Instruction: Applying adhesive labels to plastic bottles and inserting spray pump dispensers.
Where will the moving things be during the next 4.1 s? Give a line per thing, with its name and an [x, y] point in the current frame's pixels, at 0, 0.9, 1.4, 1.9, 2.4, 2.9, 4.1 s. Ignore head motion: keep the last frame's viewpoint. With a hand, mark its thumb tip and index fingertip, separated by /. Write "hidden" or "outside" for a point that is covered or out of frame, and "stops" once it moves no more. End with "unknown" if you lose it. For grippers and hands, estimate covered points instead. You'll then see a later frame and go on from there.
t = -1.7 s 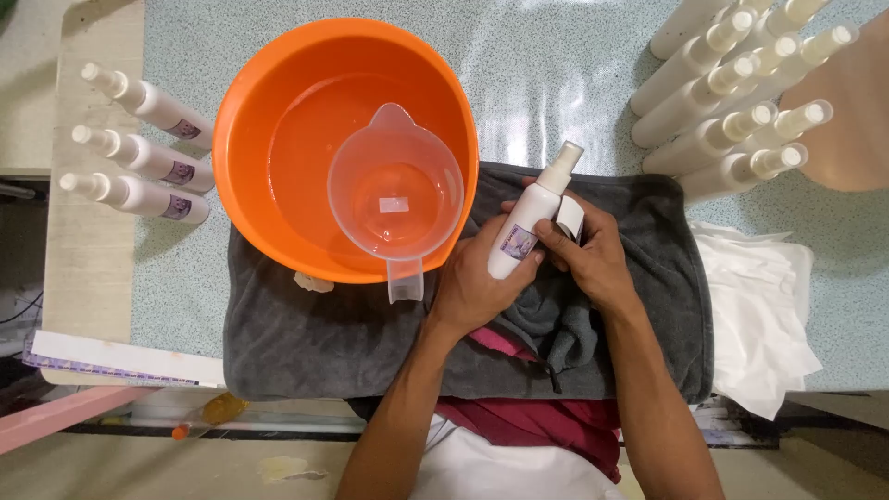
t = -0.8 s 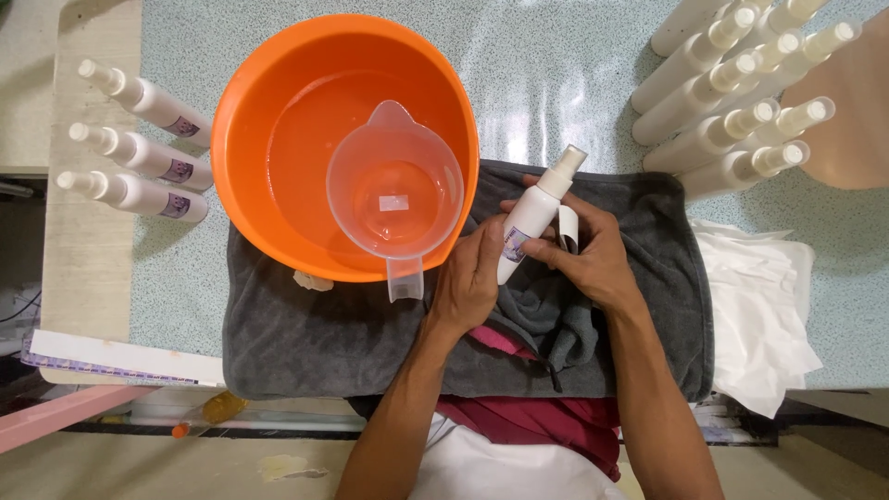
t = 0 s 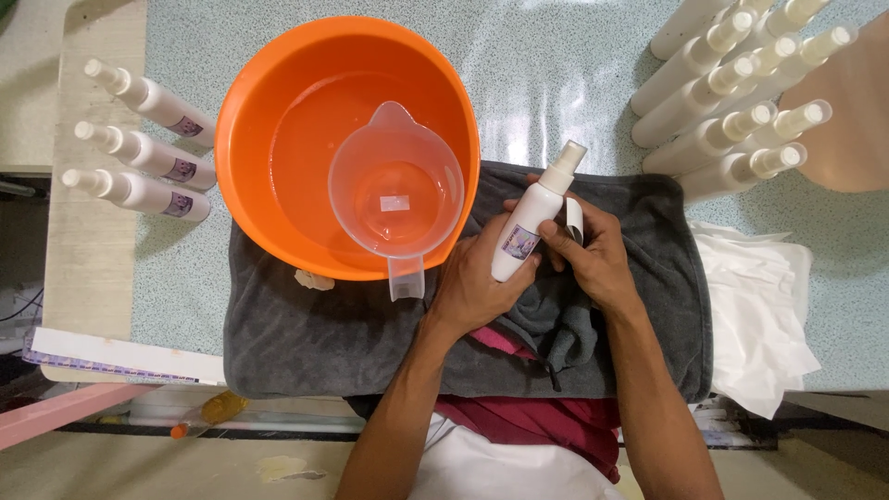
white spray bottle with purple label: [529, 222] [534, 224] [544, 251] [396, 410] [147, 254] [135, 235] [142, 239]
short strip of purple labels: [574, 218] [583, 218] [612, 205] [589, 221] [583, 220] [577, 220] [693, 258]
small gray and pink cloth: [550, 328] [550, 328] [550, 328] [550, 328] [550, 328] [550, 328] [517, 289]
left hand: [539, 259]/[521, 232] [539, 268]/[530, 239] [545, 275]/[530, 233] [446, 403]/[430, 390] [203, 251]/[156, 262] [185, 239]/[131, 232] [612, 361]/[574, 293]
right hand: [534, 217]/[523, 188] [554, 209]/[535, 180] [582, 190]/[550, 179] [547, 206]/[535, 199] [540, 207]/[530, 201] [538, 209]/[526, 203] [746, 247]/[646, 216]

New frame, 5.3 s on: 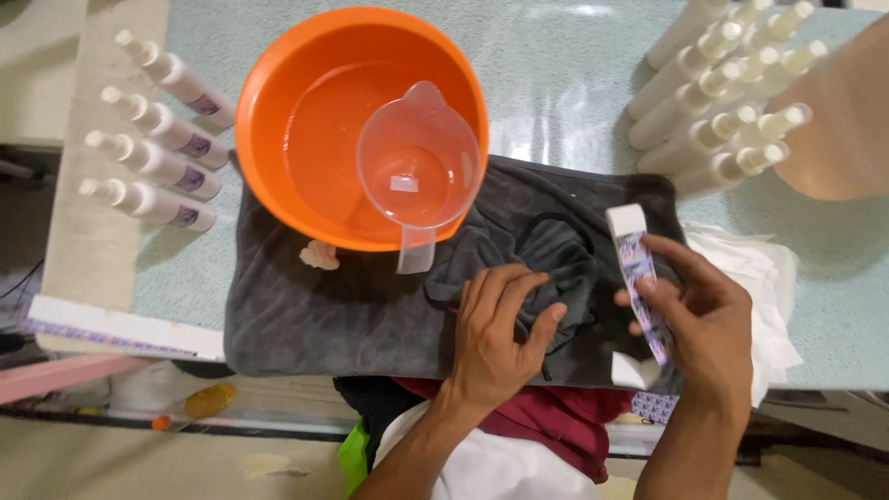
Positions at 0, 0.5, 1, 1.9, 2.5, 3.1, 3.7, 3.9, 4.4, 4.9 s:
short strip of purple labels: [640, 278] [492, 335] [360, 335] [365, 330] [418, 342] [414, 349] [420, 341] [419, 333] [424, 314] [385, 310]
small white square of label paper: [632, 369] [530, 397] [454, 363] [470, 353] [470, 334] [456, 370] hidden hidden hidden hidden
left hand: [559, 308]/[545, 283] [460, 331]/[467, 336] [325, 335]/[340, 321] [330, 325]/[345, 315] [385, 335]/[402, 323] [391, 330]/[396, 341] [400, 326]/[408, 339] [399, 322]/[402, 330] [407, 319]/[415, 314] [382, 317]/[387, 321]
right hand: [635, 287]/[643, 243] [508, 358]/[507, 307] [453, 357]/[448, 350] [478, 343]/[477, 368] [479, 333]/[479, 326] [460, 357]/[455, 352] [423, 356]/[436, 331] [428, 344]/[437, 326] [434, 345]/[433, 338] [422, 344]/[422, 304]

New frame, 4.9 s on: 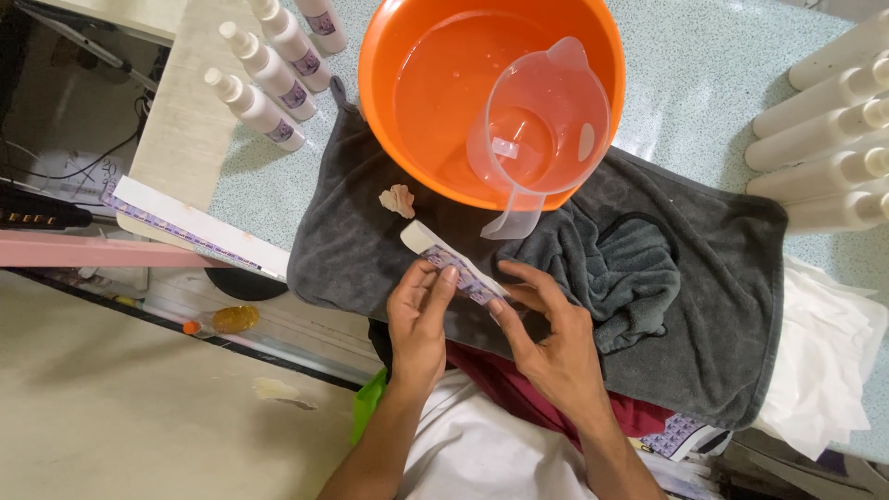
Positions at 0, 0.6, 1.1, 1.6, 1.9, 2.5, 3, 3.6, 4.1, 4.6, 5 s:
short strip of purple labels: [454, 265] [347, 240] [261, 215] [269, 227] [277, 236] [245, 240] stops
plain white plastic bottle: [821, 214] [821, 214] [821, 214] [821, 214] [821, 214] [821, 214] [821, 214] [821, 214] [818, 210] [728, 273] [666, 237]
white spray pump with dip tube: [884, 205] [884, 205] [884, 205] [884, 205] [884, 205] [884, 205] [884, 205] [884, 205] [886, 203] [851, 214] [691, 153]
left hand: [452, 271]/[454, 276] [343, 255]/[332, 220] [236, 223]/[246, 202] [243, 226]/[250, 203] [268, 224]/[280, 209] [259, 205]/[277, 190] [466, 323]/[487, 329] [643, 317]/[657, 318] [598, 294]/[609, 294] [597, 298]/[602, 290] [565, 309]/[568, 305]
right hand: [491, 305]/[499, 267] [465, 305]/[456, 294] [324, 239]/[289, 221] [315, 221]/[290, 211] [312, 228]/[296, 215] [344, 320]/[333, 297] [464, 395]/[451, 393] outside [830, 203]/[881, 208] [808, 265]/[816, 222] [682, 210]/[668, 180]

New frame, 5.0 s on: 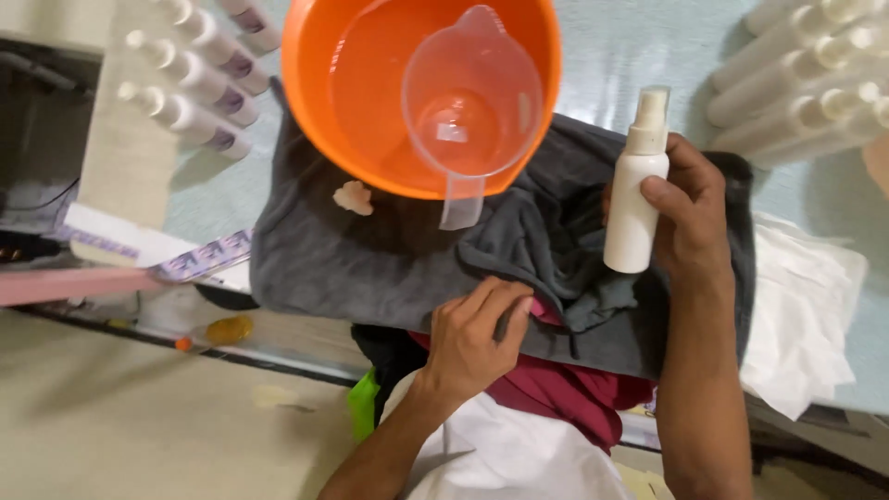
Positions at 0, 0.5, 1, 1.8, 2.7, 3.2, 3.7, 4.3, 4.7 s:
plain white plastic bottle: [635, 211] [605, 225] [605, 228] [599, 229] [641, 208] [630, 213] [624, 177] stops
white spray pump with dip tube: [649, 122] [615, 147] [603, 153] [588, 155] [666, 127] [635, 140] [627, 107] hidden hidden
small gray and pink cloth: [551, 254] [551, 254] [551, 254] [551, 254] [551, 254] [594, 242] [618, 194] stops
small crumpled tissue wad: [353, 197] [354, 198] [476, 276] [403, 235] [356, 194] stops
left hand: [528, 299]/[532, 294] [364, 203]/[350, 185] [479, 280]/[478, 256] [400, 248]/[394, 221] [519, 252]/[478, 206] [637, 254]/[608, 246] [646, 128]/[619, 139] [635, 123]/[620, 130] [648, 125]/[629, 131]
right hand: [637, 186]/[623, 154] [610, 207]/[601, 166] [608, 208]/[589, 170] [593, 200]/[577, 171] [701, 171]/[633, 133] [661, 191]/[651, 135] [650, 161]/[640, 125] [647, 166]/[637, 125] [654, 169]/[645, 129]

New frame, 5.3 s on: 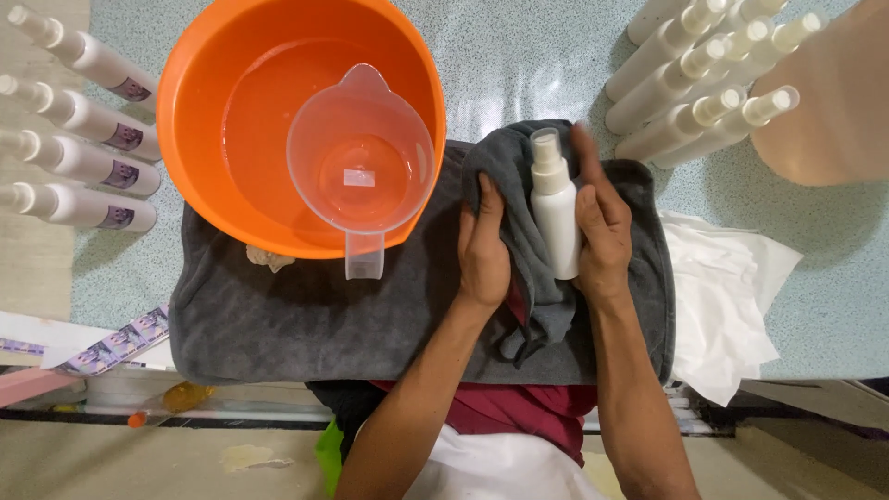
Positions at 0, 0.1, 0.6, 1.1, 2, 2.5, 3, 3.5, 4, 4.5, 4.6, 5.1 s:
plain white plastic bottle: [557, 229] [554, 231] [569, 244] [551, 254] [553, 206] [584, 220] [563, 265] [538, 259] [505, 248] [503, 253] [509, 261] [496, 268]
white spray pump with dip tube: [547, 160] [532, 168] hidden hidden [521, 164] [629, 145] [623, 200] [600, 202] [580, 196] [571, 195] [567, 199] [593, 187]
small gray and pink cloth: [525, 236] [527, 231] [542, 232] [521, 245] [543, 251] [527, 296] stops
left hand: [496, 183]/[498, 163] [500, 190]/[507, 163] [563, 195]/[535, 149] [527, 163]/[522, 196] [546, 181]/[539, 202] [551, 246]/[508, 189] [587, 292]/[547, 250] [493, 258]/[511, 253] [515, 274]/[484, 243] [511, 276]/[480, 247] [476, 260]/[494, 251] [463, 269]/[486, 266]
right hand: [592, 183]/[590, 130] [572, 191]/[582, 130] [588, 203]/[564, 173] [547, 194]/[527, 154] [580, 186]/[571, 133] [650, 182]/[580, 156] [623, 167]/[609, 217] [631, 174]/[599, 198] [589, 196]/[585, 173] [581, 203]/[582, 164] [579, 203]/[578, 165] [610, 188]/[609, 152]

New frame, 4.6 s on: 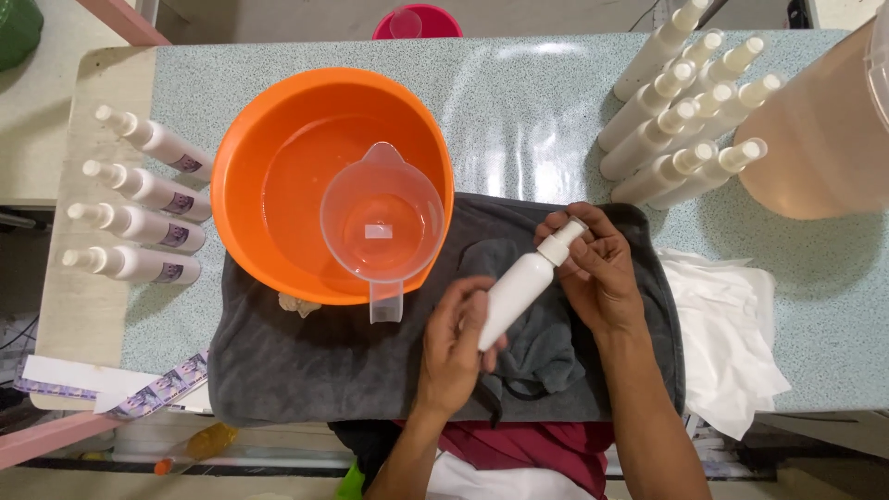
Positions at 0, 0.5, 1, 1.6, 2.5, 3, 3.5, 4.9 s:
plain white plastic bottle: [511, 299] [499, 306] [403, 337] [401, 320] stops
white spray pump with dip tube: [561, 242] [584, 230] [615, 214] [600, 212] [573, 254] [568, 244] [553, 270] [539, 270]
small gray and pink cloth: [525, 336] [525, 336] [525, 336] [525, 336] [529, 328] [524, 336] [518, 330] [542, 320]
left hand: [481, 299]/[498, 290] [470, 308]/[491, 304] [402, 359]/[384, 329] [433, 372]/[427, 360] [550, 342]/[512, 305] [493, 373]/[463, 342] [555, 290]/[517, 267] [545, 278]/[549, 260]
right hand: [572, 245]/[569, 211] [599, 231]/[596, 199] [638, 210]/[626, 189] [621, 217]/[621, 205] [572, 269]/[577, 238] [562, 261]/[569, 227] [559, 282]/[556, 252] [553, 308]/[540, 287]

